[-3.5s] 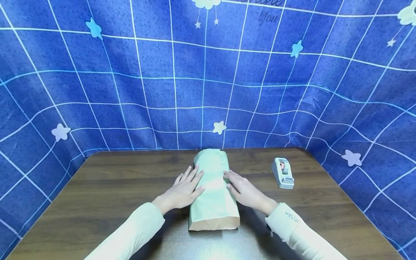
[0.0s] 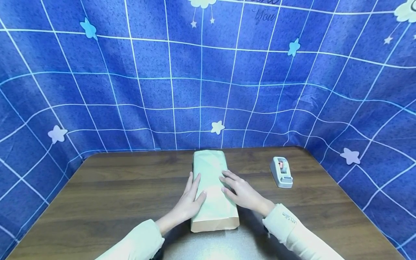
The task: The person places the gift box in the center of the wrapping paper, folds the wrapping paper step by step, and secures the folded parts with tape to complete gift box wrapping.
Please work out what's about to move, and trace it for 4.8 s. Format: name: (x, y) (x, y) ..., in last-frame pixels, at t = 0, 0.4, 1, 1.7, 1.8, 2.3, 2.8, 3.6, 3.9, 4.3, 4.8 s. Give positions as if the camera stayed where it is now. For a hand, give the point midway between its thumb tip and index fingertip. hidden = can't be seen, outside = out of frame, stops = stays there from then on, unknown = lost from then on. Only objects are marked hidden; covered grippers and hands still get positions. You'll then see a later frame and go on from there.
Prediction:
right hand: (216, 183) (216, 183) (217, 183) (253, 166) (258, 165) (284, 177) (282, 177) (280, 178) (281, 177) (283, 175) (285, 176)

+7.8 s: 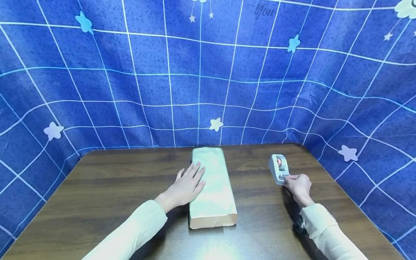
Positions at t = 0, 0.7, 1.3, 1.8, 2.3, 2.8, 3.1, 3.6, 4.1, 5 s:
strip of clear tape: hidden (283, 175) (286, 167) (254, 162) (227, 169) (223, 170) (222, 171) (221, 169) stops
right hand: (283, 181) (283, 181) (284, 168) (251, 162) (224, 169) (219, 170) (218, 171) (217, 167) stops

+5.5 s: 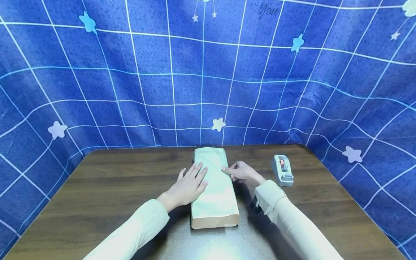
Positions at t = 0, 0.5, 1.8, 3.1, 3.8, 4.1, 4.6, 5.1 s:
right hand: (221, 171) (222, 167) (218, 186) (217, 187) (218, 188) (217, 187) (217, 186) (219, 182)

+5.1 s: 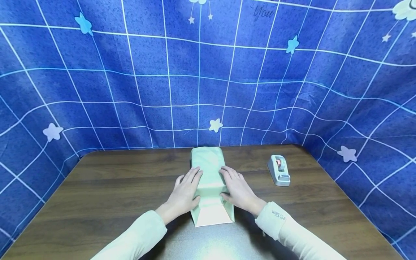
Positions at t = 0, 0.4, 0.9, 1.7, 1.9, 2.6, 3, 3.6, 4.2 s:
right hand: (216, 182) (224, 194) (225, 199) (228, 208) (228, 211) (225, 205) (230, 189) (223, 185) (216, 186)

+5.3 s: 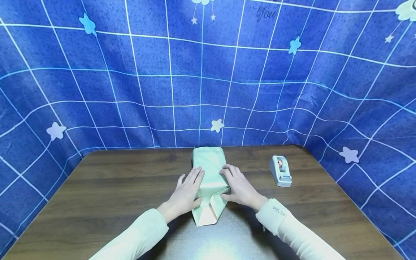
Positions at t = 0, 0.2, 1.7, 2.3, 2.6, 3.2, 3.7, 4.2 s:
left hand: (199, 185) (199, 185) (199, 185) (198, 184) (192, 186) (191, 200) (190, 205) (189, 210)

